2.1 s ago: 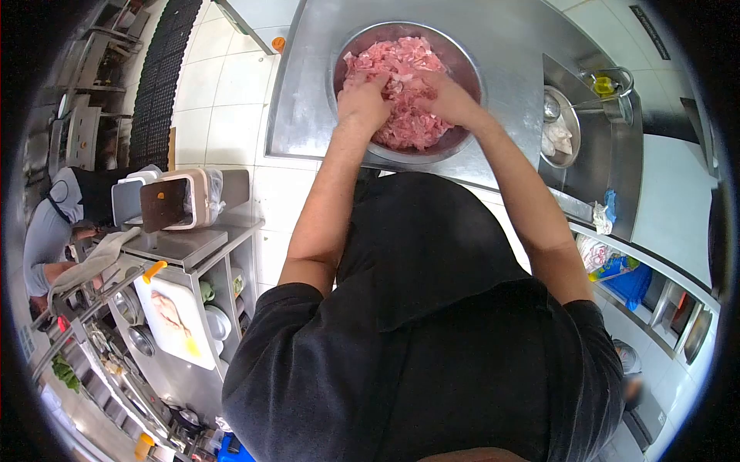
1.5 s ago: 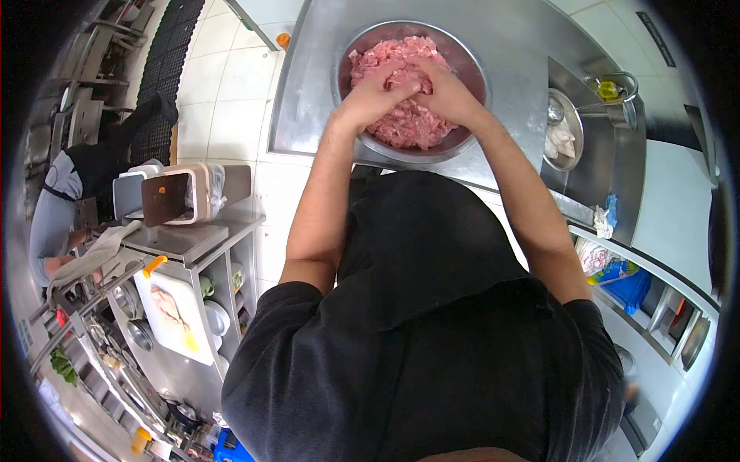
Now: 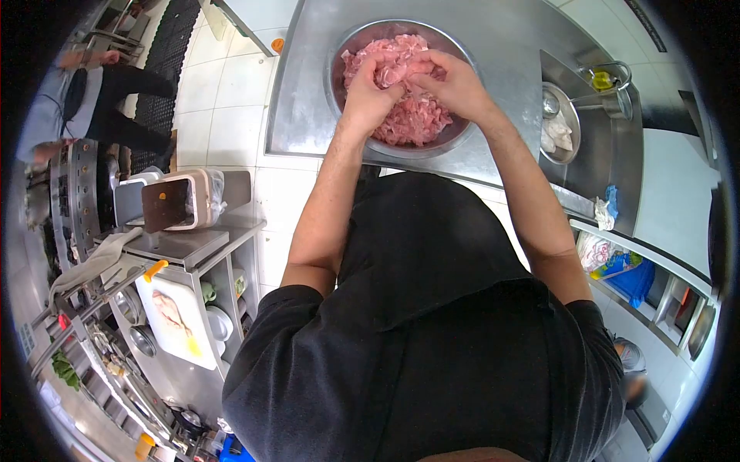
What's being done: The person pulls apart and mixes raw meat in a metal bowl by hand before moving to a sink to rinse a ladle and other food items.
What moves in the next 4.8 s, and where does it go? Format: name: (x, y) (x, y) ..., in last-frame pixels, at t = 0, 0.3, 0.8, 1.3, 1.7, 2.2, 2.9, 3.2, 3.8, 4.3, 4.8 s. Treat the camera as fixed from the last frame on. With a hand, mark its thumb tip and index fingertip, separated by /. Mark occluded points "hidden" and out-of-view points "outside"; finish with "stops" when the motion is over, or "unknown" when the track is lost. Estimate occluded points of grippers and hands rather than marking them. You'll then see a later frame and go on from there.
left hand: (404, 84)/(396, 59) (400, 79)/(395, 65) (387, 73)/(386, 59) (391, 76)/(384, 64) (384, 73)/(380, 59) (397, 91)/(391, 65) (416, 106)/(415, 102) (420, 109)/(418, 105) (417, 111)/(411, 100) (405, 108)/(402, 106) (405, 106)/(403, 102)
right hand: (414, 77)/(414, 62) (429, 69)/(424, 62) (435, 65)/(434, 47) (406, 79)/(410, 68) (415, 67)/(412, 69) (417, 65)/(410, 58) (416, 71)/(415, 65) (427, 65)/(420, 58) (450, 60)/(444, 48) (447, 74)/(441, 66) (404, 94)/(414, 99)

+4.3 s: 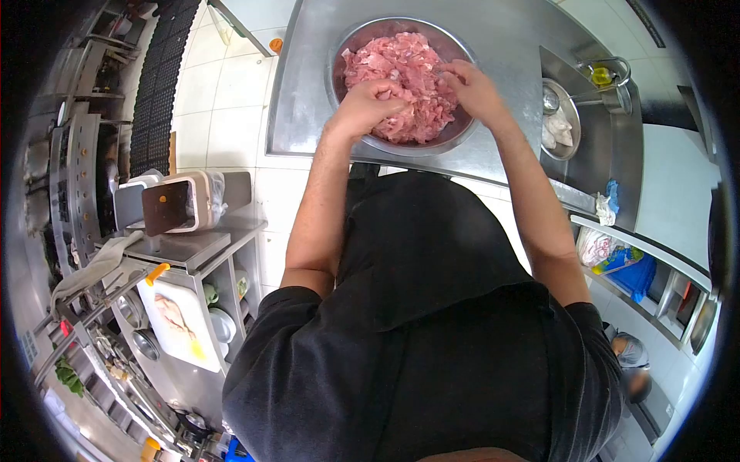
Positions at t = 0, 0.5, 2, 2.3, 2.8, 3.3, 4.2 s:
left hand: (408, 106)/(405, 104) (408, 104)/(405, 100) (399, 90)/(400, 66) (400, 91)/(405, 69) (393, 80)/(397, 64) (391, 80)/(391, 70) (407, 78)/(408, 74)
right hand: (448, 72)/(443, 64) (407, 92)/(417, 97) (411, 90)/(419, 71) (418, 90)/(420, 70) (427, 84)/(422, 69) (434, 85)/(432, 76) (417, 80)/(420, 67)

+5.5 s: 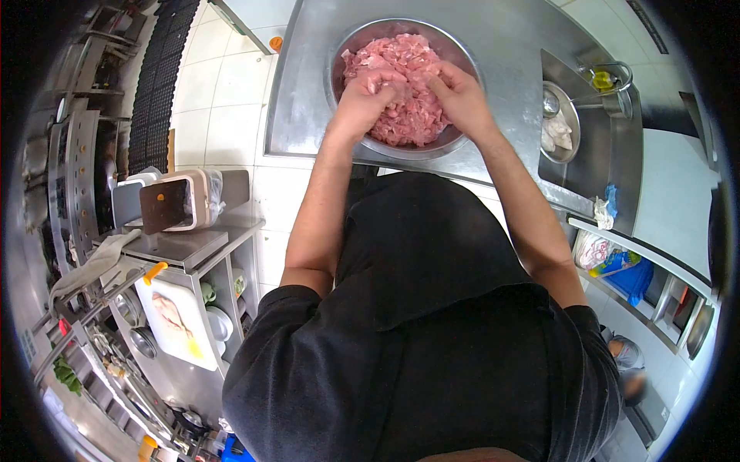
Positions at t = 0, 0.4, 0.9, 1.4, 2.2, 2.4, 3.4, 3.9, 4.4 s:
pile of raw pink meat slices: (406, 88) (407, 84) (408, 82) (407, 81) (409, 78) (409, 78) (401, 73) (404, 77) (406, 80)
left hand: (398, 90)/(403, 81) (414, 89)/(409, 75) (417, 87)/(411, 58) (409, 89)/(412, 68) (415, 95)/(414, 80) (419, 97)/(416, 84) (419, 106)/(419, 97) (418, 84)/(420, 88) (409, 82)/(411, 82)

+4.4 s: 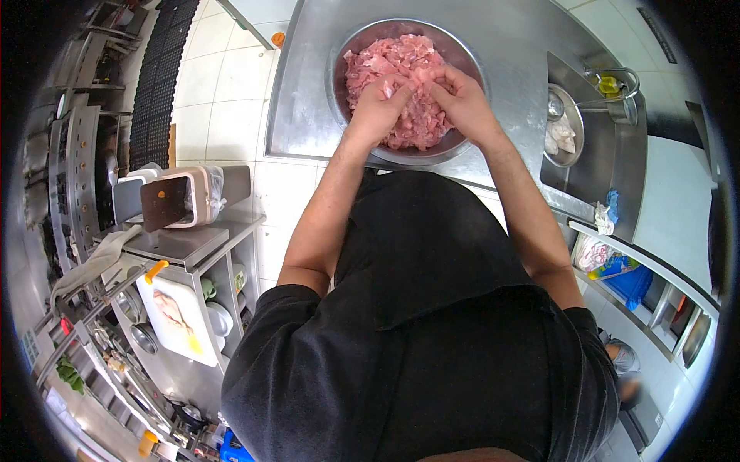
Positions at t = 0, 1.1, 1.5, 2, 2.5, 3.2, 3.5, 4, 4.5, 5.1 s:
left hand: (412, 88)/(414, 88) (408, 85)/(416, 86) (414, 98)/(415, 96) (414, 95)/(415, 95) (411, 101)/(409, 96) (406, 101)/(407, 90) (408, 104)/(410, 88) (388, 89)/(385, 81) (409, 99)/(412, 99) (377, 75)/(382, 77)
right hand: (428, 87)/(423, 78) (432, 83)/(426, 63) (424, 89)/(416, 76) (435, 85)/(421, 78) (417, 98)/(416, 88) (414, 95)/(417, 86) (414, 95)/(416, 87) (444, 92)/(443, 89) (418, 90)/(415, 80) (434, 83)/(432, 60)

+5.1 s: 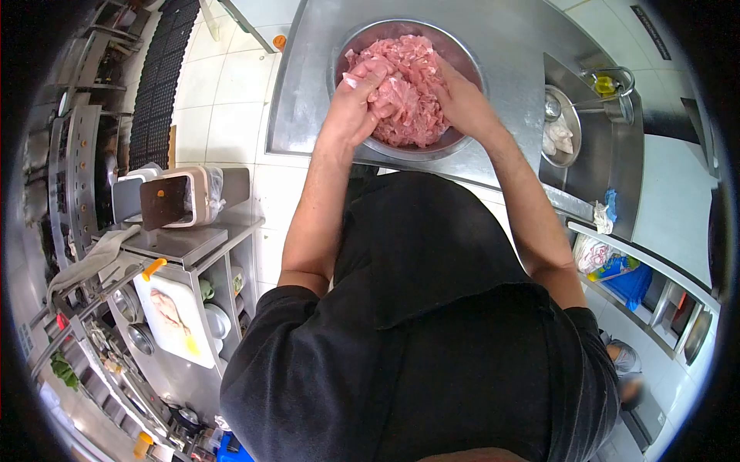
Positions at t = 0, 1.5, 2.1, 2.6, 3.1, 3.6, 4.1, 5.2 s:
left hand: (380, 69)/(384, 71) (387, 82)/(394, 71) (393, 93)/(390, 92) (399, 81)/(400, 69) (398, 70)/(405, 63) (391, 62)/(402, 57) (405, 64)/(406, 56) (407, 61)/(414, 54)
right hand: (433, 78)/(432, 57) (427, 95)/(422, 80) (404, 98)/(401, 88) (409, 79)/(413, 69) (429, 68)/(417, 68) (428, 67)/(420, 59) (431, 74)/(428, 66) (423, 78)/(420, 68)

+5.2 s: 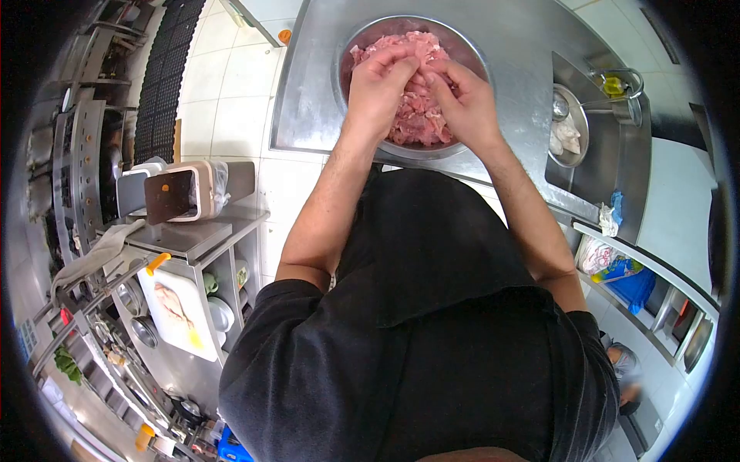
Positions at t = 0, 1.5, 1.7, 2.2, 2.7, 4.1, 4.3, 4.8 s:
left hand: (412, 59)/(420, 53) (415, 78)/(424, 73) (416, 78)/(423, 76) (400, 80)/(391, 66) (410, 106)/(404, 87) (414, 86)/(424, 61) (411, 89)/(423, 66) (400, 79)/(413, 70)
right hand: (428, 77)/(425, 67) (443, 90)/(430, 94) (442, 92)/(434, 100) (446, 103)/(453, 88) (426, 123)/(419, 99) (441, 77)/(433, 70) (446, 74)/(438, 70) (464, 72)/(458, 61)

